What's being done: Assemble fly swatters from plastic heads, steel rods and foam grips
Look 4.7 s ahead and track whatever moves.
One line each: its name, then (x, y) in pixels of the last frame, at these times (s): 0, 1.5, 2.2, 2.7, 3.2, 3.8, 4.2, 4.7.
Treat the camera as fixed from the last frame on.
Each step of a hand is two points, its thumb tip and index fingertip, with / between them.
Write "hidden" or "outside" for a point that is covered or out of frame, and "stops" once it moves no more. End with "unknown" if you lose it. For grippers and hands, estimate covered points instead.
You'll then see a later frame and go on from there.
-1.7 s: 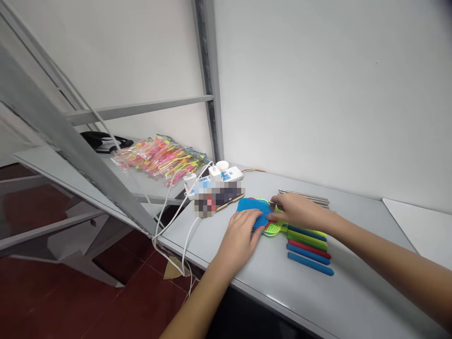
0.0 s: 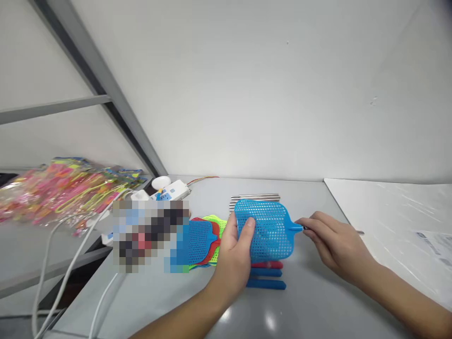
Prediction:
blue fly swatter head: (264, 230) (269, 231) (259, 224) (260, 227) (256, 219) (237, 202) (275, 200) (318, 227)
telescopic steel rod: (331, 230) (337, 240) (328, 226) (337, 233) (326, 228) (296, 252) (265, 294) (272, 310)
left hand: (256, 217)/(255, 213) (270, 220)/(264, 212) (254, 213)/(251, 201) (266, 222)/(260, 218) (257, 212)/(254, 206) (261, 219)/(266, 214) (268, 226)/(278, 251) (295, 254)/(299, 279)
right hand: (308, 231)/(297, 225) (299, 241)/(290, 222) (308, 228)/(315, 227) (311, 236)/(326, 242) (313, 231)/(310, 226) (293, 257)/(286, 258) (299, 254)/(293, 269) (303, 236)/(319, 257)

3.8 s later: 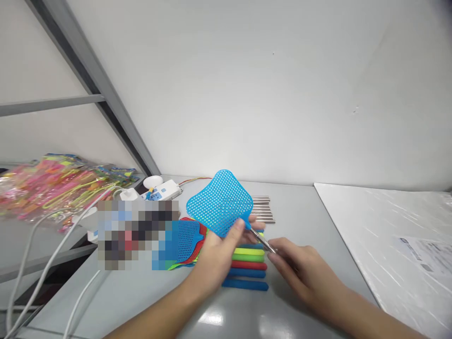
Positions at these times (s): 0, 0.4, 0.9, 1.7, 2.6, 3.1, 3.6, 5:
blue fly swatter head: (220, 202) (257, 201) (297, 228) (306, 220) (368, 169) (396, 159) (435, 145) hidden
telescopic steel rod: (275, 253) (240, 293) (247, 310) (245, 300) (273, 260) (282, 250) (294, 245) (349, 230)
left hand: (243, 220)/(250, 215) (248, 227)/(257, 252) (274, 255)/(276, 279) (275, 254)/(275, 276) (273, 260)/(270, 280) (272, 253)/(271, 278) (271, 261)/(270, 287) (263, 262)/(273, 296)
right hand: (273, 258)/(267, 260) (278, 255)/(272, 270) (283, 237)/(298, 259) (277, 246)/(284, 268) (330, 190)/(323, 200) (330, 199)/(314, 212) (317, 214)/(303, 230) (402, 190)/(394, 206)

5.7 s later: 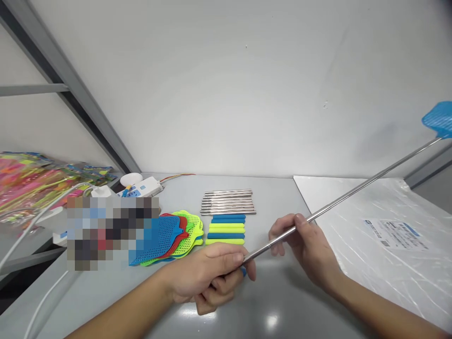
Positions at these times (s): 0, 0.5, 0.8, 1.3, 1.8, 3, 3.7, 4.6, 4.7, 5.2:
blue fly swatter head: (442, 120) (417, 153) (435, 178) (376, 165) (347, 187) (320, 215) (298, 201) (285, 195) (284, 194) (281, 194)
telescopic steel rod: (316, 215) (301, 222) (314, 243) (285, 224) (271, 243) (260, 266) (251, 273) (310, 246) (308, 247) (300, 250)
left hand: (246, 254)/(252, 280) (244, 251)/(250, 276) (252, 264)/(260, 292) (242, 244)/(245, 268) (248, 253)/(254, 277) (259, 264)/(265, 289) (258, 255)/(265, 274) (252, 272)/(255, 276) (244, 278)/(247, 285) (254, 300)/(242, 296)
right hand: (293, 217)/(271, 234) (317, 194)/(295, 201) (287, 230)/(253, 256) (334, 183)/(312, 184) (286, 224)/(256, 232) (295, 217)/(266, 215) (267, 239)/(253, 244) (291, 211)/(301, 228) (290, 211)/(302, 230) (237, 193)/(244, 200)

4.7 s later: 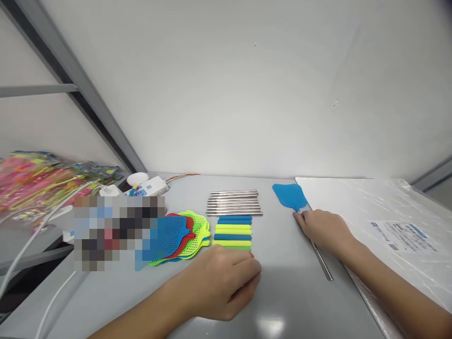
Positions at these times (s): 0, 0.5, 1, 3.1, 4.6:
telescopic steel rod: (317, 250) (308, 251) stops
telescopic steel rod: hidden hidden (221, 195) (363, 301) (279, 324)
blue foam grip: hidden hidden hidden (259, 296) (249, 326)
left hand: (254, 281)/(256, 287) (263, 302)/(251, 298) unknown
right hand: (296, 213)/(309, 231) (243, 193)/(250, 200) (216, 193)/(221, 195) (445, 277)/(402, 328) (320, 262)/(312, 322)

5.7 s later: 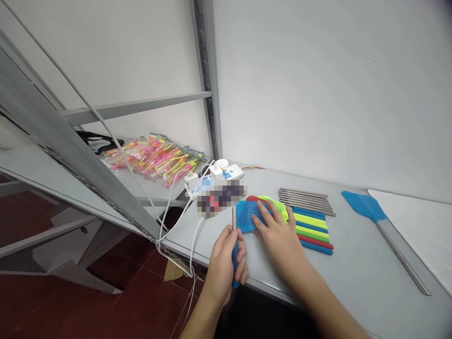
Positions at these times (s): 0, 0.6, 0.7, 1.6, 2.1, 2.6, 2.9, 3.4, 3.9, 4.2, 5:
telescopic steel rod: (234, 229) (345, 247) (357, 259) (358, 267) (374, 292) (402, 321) outside outside (415, 323) (406, 298) (389, 249)
blue foam grip: (235, 264) (311, 305) hidden hidden hidden hidden hidden hidden outside outside (319, 309)
blue fly swatter head: (251, 216) outside outside (437, 247) (448, 261) outside outside outside outside outside outside
left hand: (237, 229)/(242, 239) (344, 256)/(343, 275) (356, 268)/(354, 286) (355, 272)/(357, 290) (373, 299)/(366, 311) outside outside outside outside outside (377, 258)/(380, 278)
right hand: (258, 227)/(252, 219) (446, 250)/(441, 246) (443, 262)/(435, 271) (439, 259)/(432, 284) (442, 269)/(448, 294) outside outside outside (440, 303)/(442, 332) (440, 285)/(448, 320) (397, 234)/(390, 248)

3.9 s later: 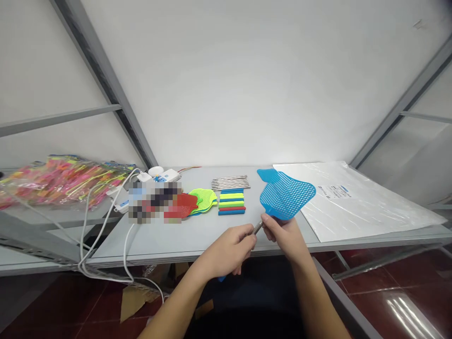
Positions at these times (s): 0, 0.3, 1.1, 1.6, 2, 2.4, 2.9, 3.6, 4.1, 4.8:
telescopic steel rod: (256, 230) (255, 220) (255, 198) (257, 193) (277, 179) (284, 176) (285, 176) (285, 177) (277, 177) (294, 168)
blue foam grip: (225, 275) (245, 251) (211, 247) hidden hidden hidden hidden hidden hidden (223, 205)
blue fly swatter head: (287, 196) (288, 188) (279, 164) (298, 154) (312, 142) (333, 128) (333, 128) (362, 121) (349, 120) hidden
left hand: (256, 237)/(252, 248) (270, 210)/(273, 227) (246, 205)/(252, 216) (244, 204)/(243, 215) (261, 194)/(259, 206) (260, 196)/(255, 210) (258, 198)/(254, 209) (231, 204)/(228, 216) (226, 205)/(224, 219) (223, 204)/(226, 213)
right hand: (263, 214)/(268, 229) (268, 207)/(274, 222) (256, 188)/(257, 197) (274, 173)/(270, 184) (277, 172)/(272, 184) (304, 154)/(299, 164) (270, 181)/(266, 193) (306, 162)/(301, 170) (294, 167)/(288, 171) (279, 177)/(275, 182)

